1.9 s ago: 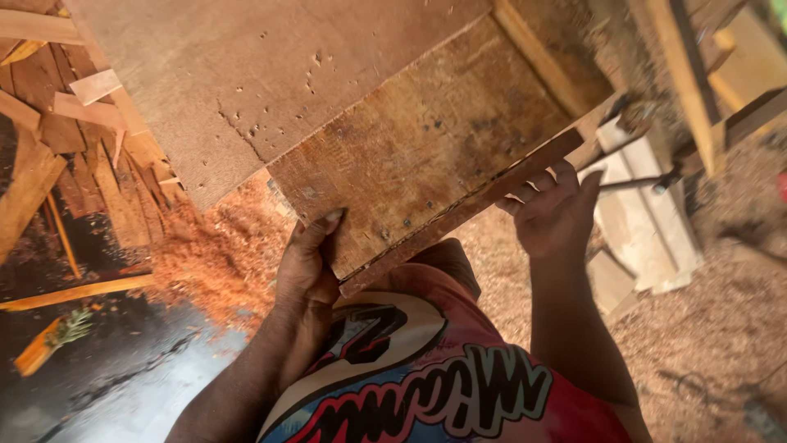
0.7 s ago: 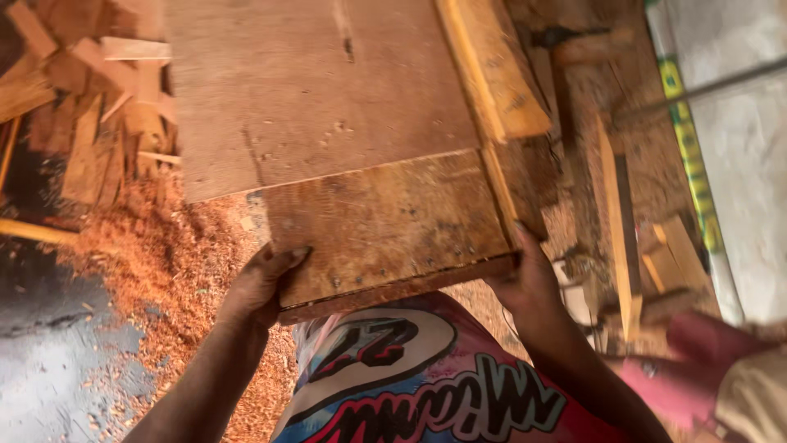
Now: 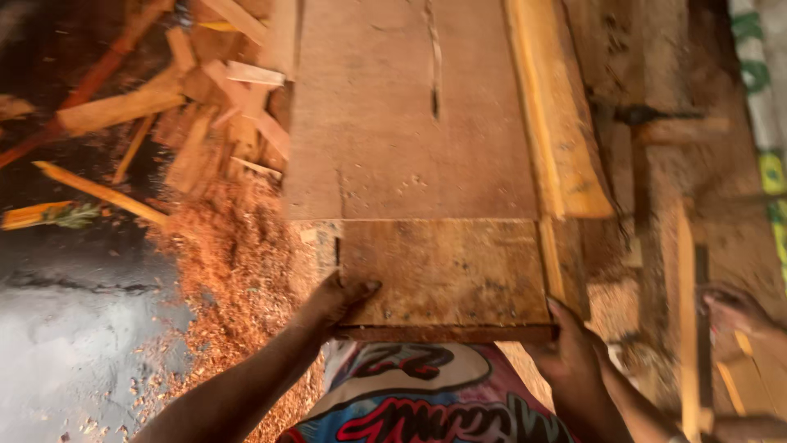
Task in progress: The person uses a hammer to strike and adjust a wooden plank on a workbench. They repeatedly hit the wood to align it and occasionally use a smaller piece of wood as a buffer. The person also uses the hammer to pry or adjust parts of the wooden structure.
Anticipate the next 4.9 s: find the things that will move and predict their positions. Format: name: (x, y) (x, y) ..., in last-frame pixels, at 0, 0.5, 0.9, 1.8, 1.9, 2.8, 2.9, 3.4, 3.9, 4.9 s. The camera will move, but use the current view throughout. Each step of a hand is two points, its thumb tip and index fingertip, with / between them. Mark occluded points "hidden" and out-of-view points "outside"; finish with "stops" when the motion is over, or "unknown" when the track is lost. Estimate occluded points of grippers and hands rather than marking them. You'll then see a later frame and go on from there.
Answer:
plywood-covered wooden saw table top: (424, 178) (436, 200) (437, 203) (442, 207) (443, 206) (448, 208) (447, 208) (442, 203) (435, 201) (449, 191)
left hand: (374, 280)/(371, 275) (380, 306)/(381, 307) (378, 321)/(371, 302) (388, 321)/(372, 311) (388, 321)/(372, 312) (387, 322)/(372, 313) (386, 320)/(370, 312) (386, 321)/(375, 309) (386, 306)/(376, 302) (418, 300)/(406, 289)
right hand: (550, 306)/(535, 303) (558, 340)/(514, 331) (532, 345)/(518, 333) (534, 344)/(524, 336) (535, 342)/(524, 335) (542, 343)/(528, 332) (541, 344)/(528, 332) (541, 343)/(533, 332) (534, 330)/(520, 324) (553, 316)/(536, 320)

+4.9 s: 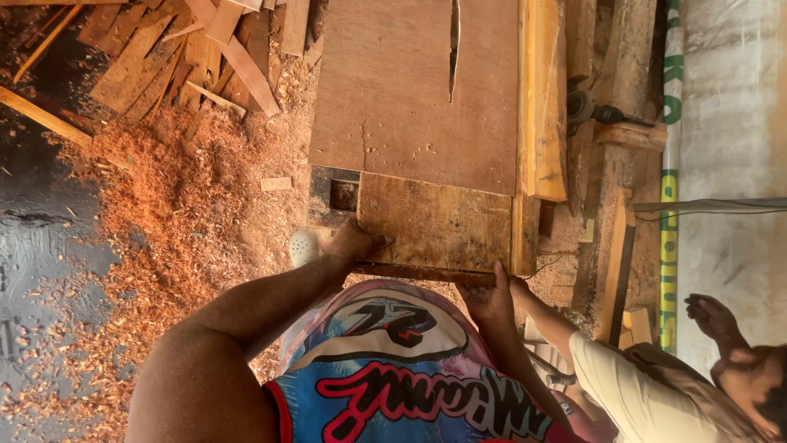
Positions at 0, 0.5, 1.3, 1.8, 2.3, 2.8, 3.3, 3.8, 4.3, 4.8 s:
plywood-covered wooden saw table top: (430, 141) (434, 148) (435, 151) (435, 151) (435, 152) stops

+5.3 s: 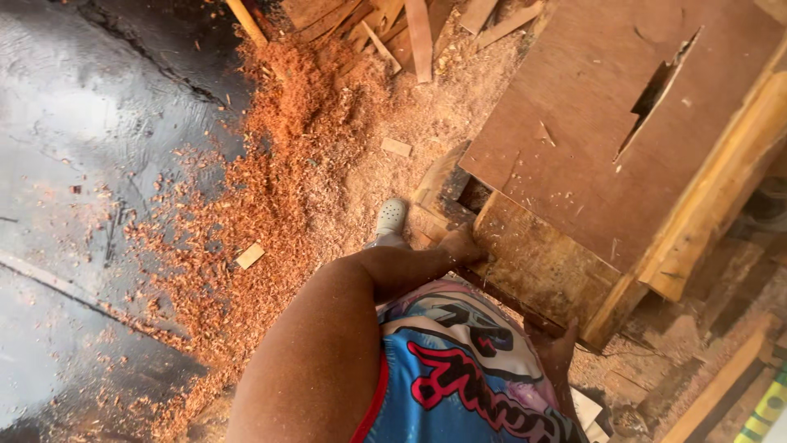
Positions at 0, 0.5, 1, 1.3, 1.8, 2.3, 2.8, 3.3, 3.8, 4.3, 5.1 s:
plywood-covered wooden saw table top: (590, 185) (572, 201) (569, 199) (569, 201) (570, 201) (568, 204) (569, 204) (568, 202) (567, 201) (562, 205) (548, 186)
left hand: (493, 258)/(474, 230) (484, 262)/(470, 241) (480, 260)/(462, 244) (483, 263)/(464, 244) (486, 265)/(466, 245) (480, 260)/(469, 249) (483, 267)/(467, 244) (484, 265)/(469, 241) (483, 262)/(466, 241) (471, 259)/(462, 240) (476, 253)/(470, 237)
right hand: (582, 314)/(544, 303) (570, 324)/(546, 312) (565, 320)/(539, 310) (570, 324)/(550, 310) (571, 322)/(550, 312) (568, 324)/(548, 314) (568, 326)/(547, 314) (567, 324)/(546, 313) (565, 322)/(544, 313) (563, 311)/(545, 293) (543, 306)/(536, 298)

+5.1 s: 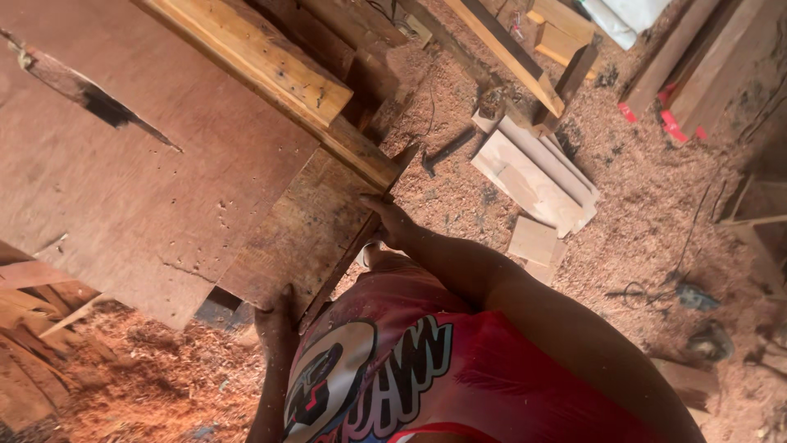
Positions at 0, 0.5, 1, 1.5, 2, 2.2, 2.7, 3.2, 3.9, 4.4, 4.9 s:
plywood-covered wooden saw table top: (215, 197) (211, 167) (204, 163) (201, 166) (206, 161) (204, 162) (215, 165) (236, 169) (245, 167) (251, 153) (256, 163)
left hand: (286, 286)/(275, 281) (278, 276)/(277, 269) (257, 282)/(262, 276) (242, 279)/(249, 278) (248, 272)/(252, 270) (245, 269)/(248, 264) (258, 280)/(262, 276) (273, 276)/(270, 275) (281, 275)/(284, 274) (286, 275)/(277, 272) (291, 280)/(279, 276)
right hand: (366, 197)/(363, 193) (401, 199)/(396, 209) (496, 18)/(491, 19) (485, 13)/(484, 14) outside/(481, 4) outside/(471, 3) (504, 33)/(503, 41) (387, 196)/(377, 215) (369, 198)/(358, 216) (363, 192)/(357, 224) (378, 196)/(370, 214)

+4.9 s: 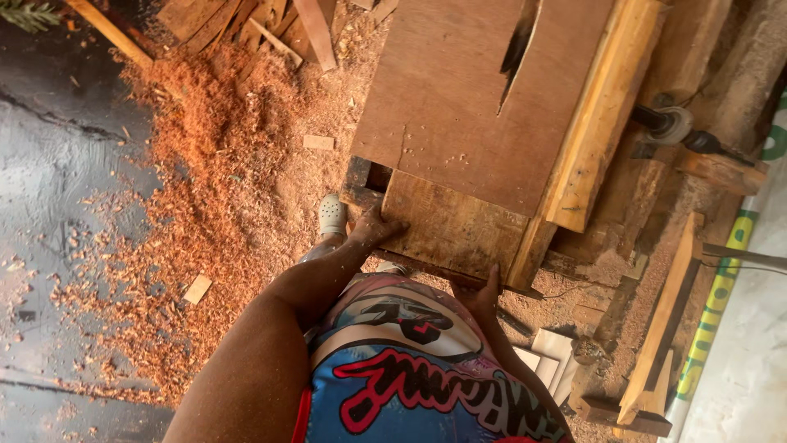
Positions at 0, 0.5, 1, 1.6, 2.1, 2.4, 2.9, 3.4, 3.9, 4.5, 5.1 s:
plywood-covered wooden saw table top: (473, 150) (470, 149) (463, 153) (460, 152) (455, 147) (457, 145) (486, 137) stops
metal saw shaft with drill chuck: (671, 127) (671, 127) (671, 127) (671, 127) (671, 127) (671, 127) (671, 127) (671, 127) (683, 112) (682, 131) (674, 141)
left hand: (406, 223)/(395, 209) (404, 222)/(387, 215) (401, 222)/(379, 216) (400, 222)/(381, 213) (394, 218)/(382, 208) (384, 213)/(376, 205) (370, 182)/(357, 169) (403, 104)/(376, 73) (424, 92)/(377, 79) (416, 108)/(375, 91) (414, 108)/(376, 86)
right hand: (499, 264)/(472, 260) (497, 262)/(469, 258) (494, 264)/(467, 257) (493, 264)/(472, 255) (489, 264)/(466, 261) (490, 264)/(466, 262) (497, 282)/(484, 292) (618, 216)/(612, 219) (644, 126)/(661, 100) (625, 132)/(631, 126) (624, 142)/(632, 135)

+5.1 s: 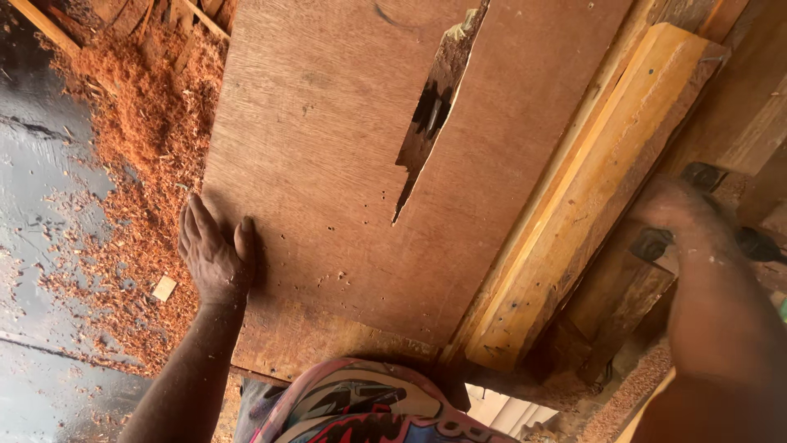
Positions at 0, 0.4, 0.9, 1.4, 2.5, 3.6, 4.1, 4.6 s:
metal saw shaft with drill chuck: (707, 230) (707, 226) (721, 233) (710, 266) hidden hidden hidden hidden
left hand: (248, 215)/(188, 192) (247, 214)/(186, 188) (248, 214)/(189, 188) (237, 215)/(176, 185) (338, 356)/(333, 330) (452, 332)/(477, 302) (456, 309)/(477, 275) (441, 302)/(457, 266)
right hand: (633, 204)/(655, 189) (643, 197)/(652, 188) (649, 199)/(658, 196) (573, 298)/(618, 280) outside (480, 334)/(470, 337) (474, 329)/(477, 337) (467, 334)/(463, 329)

